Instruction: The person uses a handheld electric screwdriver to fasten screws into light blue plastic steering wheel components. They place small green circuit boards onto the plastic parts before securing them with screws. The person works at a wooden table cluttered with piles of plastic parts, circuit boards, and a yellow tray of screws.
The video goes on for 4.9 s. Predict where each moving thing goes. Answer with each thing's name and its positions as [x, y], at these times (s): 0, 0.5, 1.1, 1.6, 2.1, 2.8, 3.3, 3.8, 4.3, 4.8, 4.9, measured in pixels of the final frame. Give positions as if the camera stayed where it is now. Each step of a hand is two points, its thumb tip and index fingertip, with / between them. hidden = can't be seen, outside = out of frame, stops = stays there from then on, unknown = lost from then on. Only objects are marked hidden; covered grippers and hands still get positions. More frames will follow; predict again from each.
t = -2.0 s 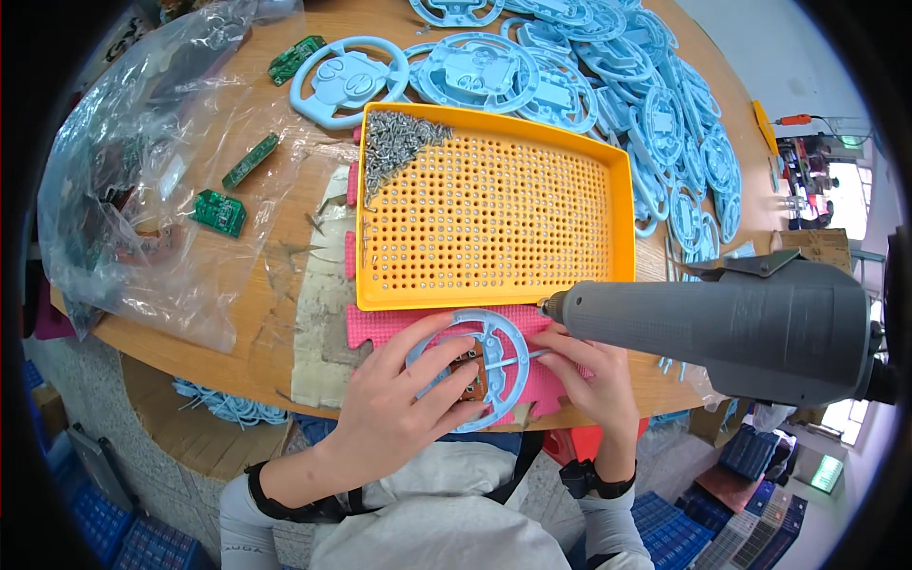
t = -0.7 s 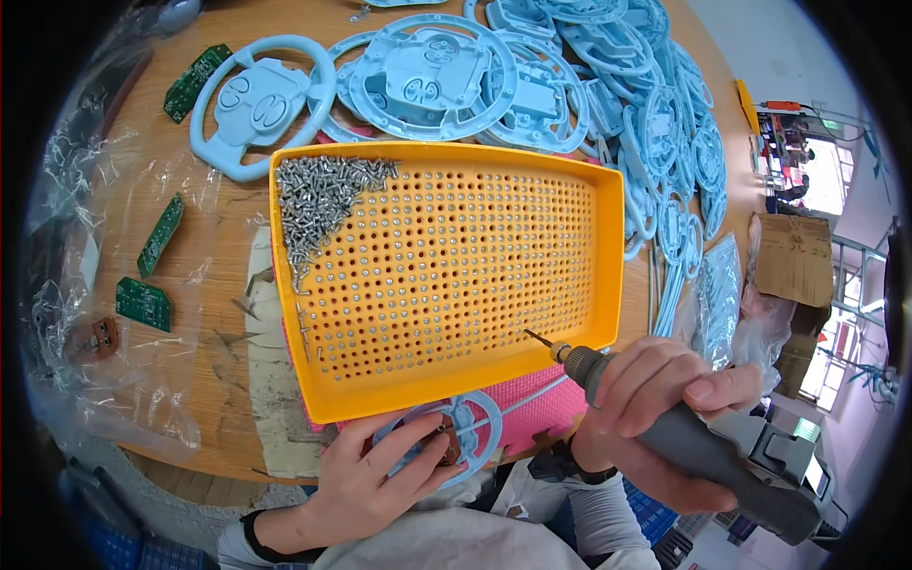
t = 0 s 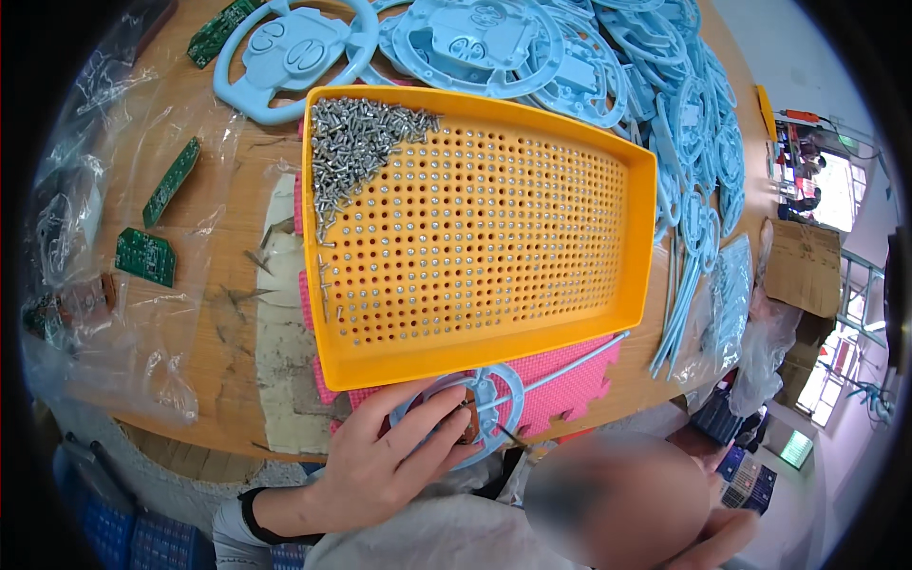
grey electric screwdriver: [613, 513] [599, 518] [582, 518] [629, 516] [718, 432] [718, 425] [665, 523] [558, 540] [542, 545] [547, 540] [554, 539]
right hand: outside outside outside outside [737, 519]/[747, 387] [734, 523]/[742, 375] outside outside outside outside outside

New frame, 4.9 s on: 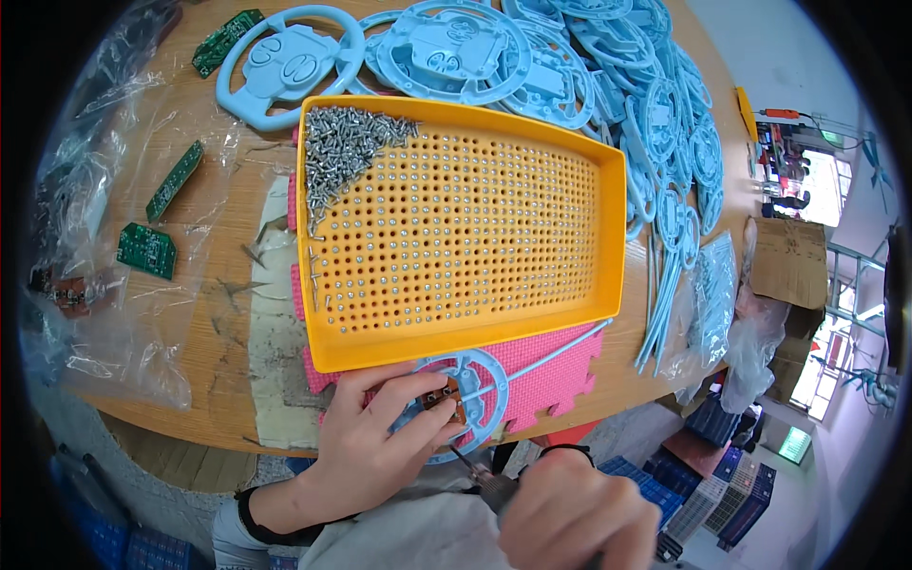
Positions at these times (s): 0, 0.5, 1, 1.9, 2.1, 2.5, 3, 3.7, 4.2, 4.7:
grey electric screwdriver: [542, 527] [710, 381] [710, 384] [532, 524] [531, 527] [545, 523] [706, 398] [695, 456] [557, 522] [514, 528]
right hand: outside/[542, 558] [744, 465]/[724, 331] [747, 466]/[723, 328] outside outside outside [728, 486]/[732, 351] [742, 556]/[761, 459] outside/[600, 535] [511, 543]/[527, 519]

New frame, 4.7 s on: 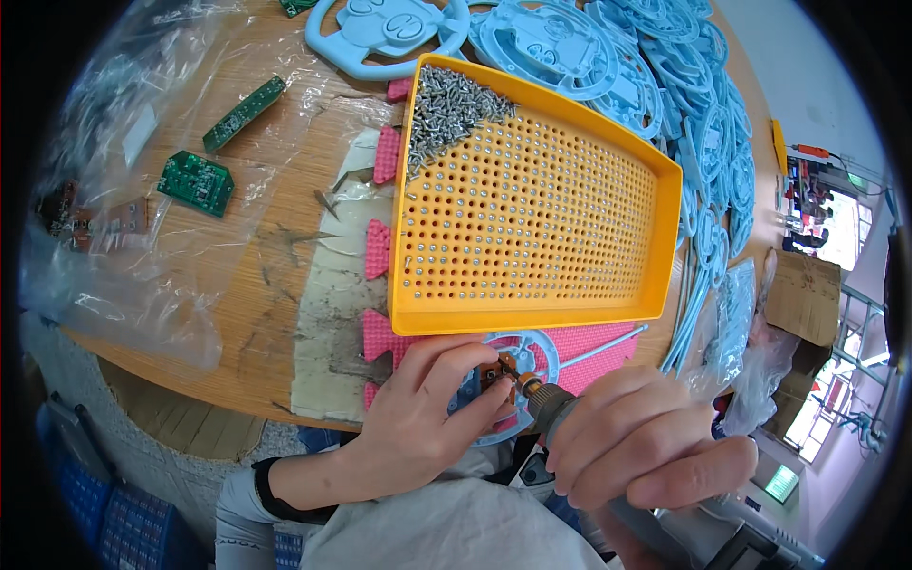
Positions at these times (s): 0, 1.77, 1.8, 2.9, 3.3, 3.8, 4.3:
grey electric screwdriver: [641, 484] [782, 394] stops
light blue steering wheel half with circuit board: [497, 385] [467, 381] [467, 380] [495, 393] [495, 395] [485, 393] [493, 398]
light blue steering wheel front cover: hidden [707, 250] [710, 250] [493, 394] [491, 388] [481, 388] [489, 393]
thin light blue plastic rod: [589, 353] [567, 361] [567, 362] [622, 386] [621, 389] [603, 379] [609, 378]
left hand: [486, 414]/[499, 384] [455, 393]/[468, 378] [456, 393]/[469, 378] [431, 409]/[437, 358] [455, 411]/[445, 344] [468, 400]/[463, 330] [476, 402]/[466, 336]
right hand: [608, 513]/[617, 491] [694, 268]/[714, 229] [696, 267]/[720, 232] [500, 424]/[498, 367] [495, 421]/[492, 361] [452, 436]/[465, 340] [470, 426]/[474, 342]

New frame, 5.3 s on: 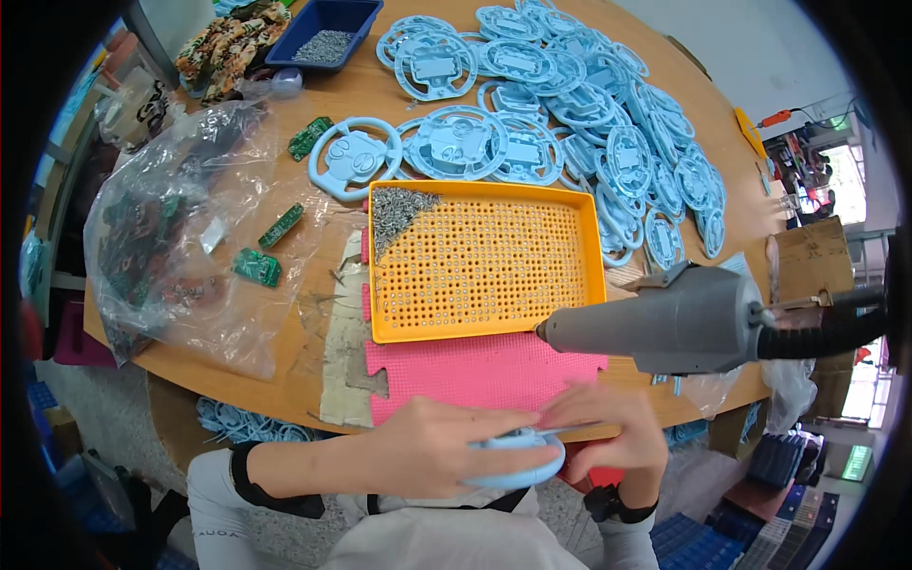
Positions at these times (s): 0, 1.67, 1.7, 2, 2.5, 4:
grey electric screwdriver: [663, 322] [667, 341] [679, 351] [610, 408] [589, 395] [678, 366]
light blue steering wheel half with circuit board: [510, 450] [499, 404] [501, 404] [499, 408] [499, 408] [497, 400]
light blue steering wheel front cover: [510, 465] [499, 407] [501, 407] [499, 411] [499, 411] [497, 402]
thin light blue plastic rod: [570, 427] [573, 380] [577, 379] [584, 374] stops
left hand: [491, 478]/[544, 451] [493, 444]/[540, 422] [493, 445]/[541, 424] [489, 457]/[529, 429] [489, 456]/[526, 431] [495, 446]/[531, 416]
right hand: [564, 453]/[569, 412] [676, 384]/[653, 276] [693, 394]/[670, 282] [665, 486]/[638, 382] [618, 479]/[601, 380] [664, 370]/[684, 321]

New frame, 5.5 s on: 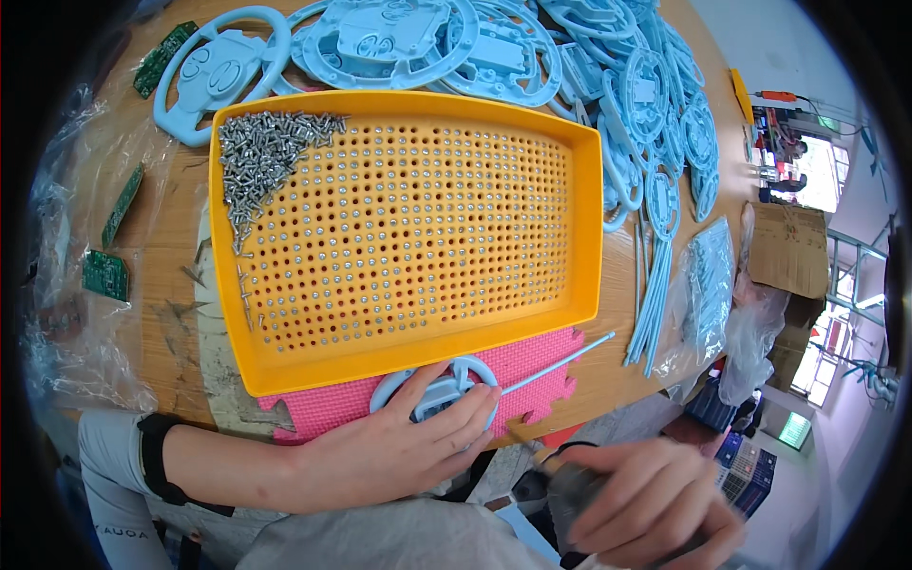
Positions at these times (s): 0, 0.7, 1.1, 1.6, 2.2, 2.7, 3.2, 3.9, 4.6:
grey electric screwdriver: [627, 516] [687, 404] [680, 404] [609, 526] [513, 519] [482, 515] [649, 479] [621, 461] [456, 548]
light blue steering wheel half with circuit board: [436, 400] [436, 403] [438, 402] [442, 397] [450, 394] [448, 394] [446, 397] [448, 398] [467, 398]
light blue steering wheel front cover: [436, 403] [436, 406] [438, 405] [443, 400] [450, 397] [449, 397] [446, 400] [448, 401] [465, 403]
thin light blue plastic rod: [559, 363] [544, 373] [544, 374] [553, 366] [553, 365] [568, 356] [536, 377] [532, 381] [556, 366]
left hand: [437, 461]/[476, 434] [437, 462]/[486, 431] [438, 464]/[488, 430] [442, 463]/[482, 433] [450, 464]/[473, 430] [448, 463]/[483, 421] [447, 457]/[492, 425] [450, 461]/[488, 421] [454, 457]/[492, 429]
right hand: outside [704, 515]/[713, 338] [696, 519]/[702, 339] outside outside outside/[474, 535] [663, 557]/[701, 486] outside/[637, 399] outside

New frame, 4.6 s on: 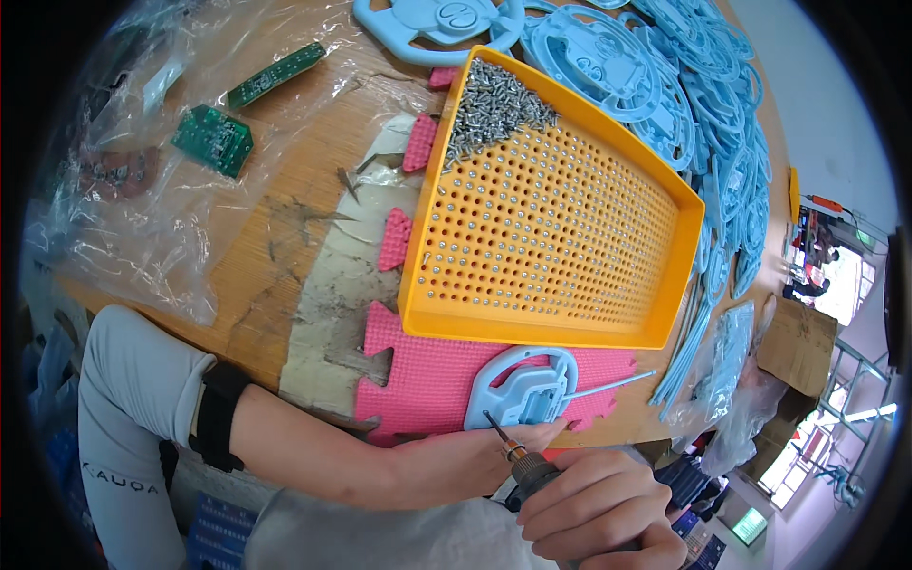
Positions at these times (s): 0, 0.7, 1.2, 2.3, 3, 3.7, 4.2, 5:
grey electric screwdriver: [570, 510] [579, 502] [743, 429] [585, 537] [559, 528] [759, 445] [748, 423] [702, 505]
light blue steering wheel half with circuit board: [523, 395] [520, 393] [516, 387] [526, 372] [524, 372] [520, 379] stops
light blue steering wheel front cover: [520, 399] [517, 395] [516, 390] [526, 374] [523, 375] [519, 382] stops
thin light blue plastic rod: [610, 385] [611, 386] [599, 387] [618, 386] [616, 388] [609, 389] [606, 388] [580, 421]
left hand: [494, 448]/[538, 429] [498, 464]/[535, 440] [502, 447]/[541, 411] [520, 425]/[547, 405] [511, 424]/[551, 400] [511, 430]/[541, 412] [514, 429]/[540, 414] [513, 431]/[561, 404]
right hand: outside outside/[586, 560] [731, 522]/[773, 389] outside outside [757, 513]/[787, 409] [728, 490]/[762, 370] [696, 569]/[717, 491]

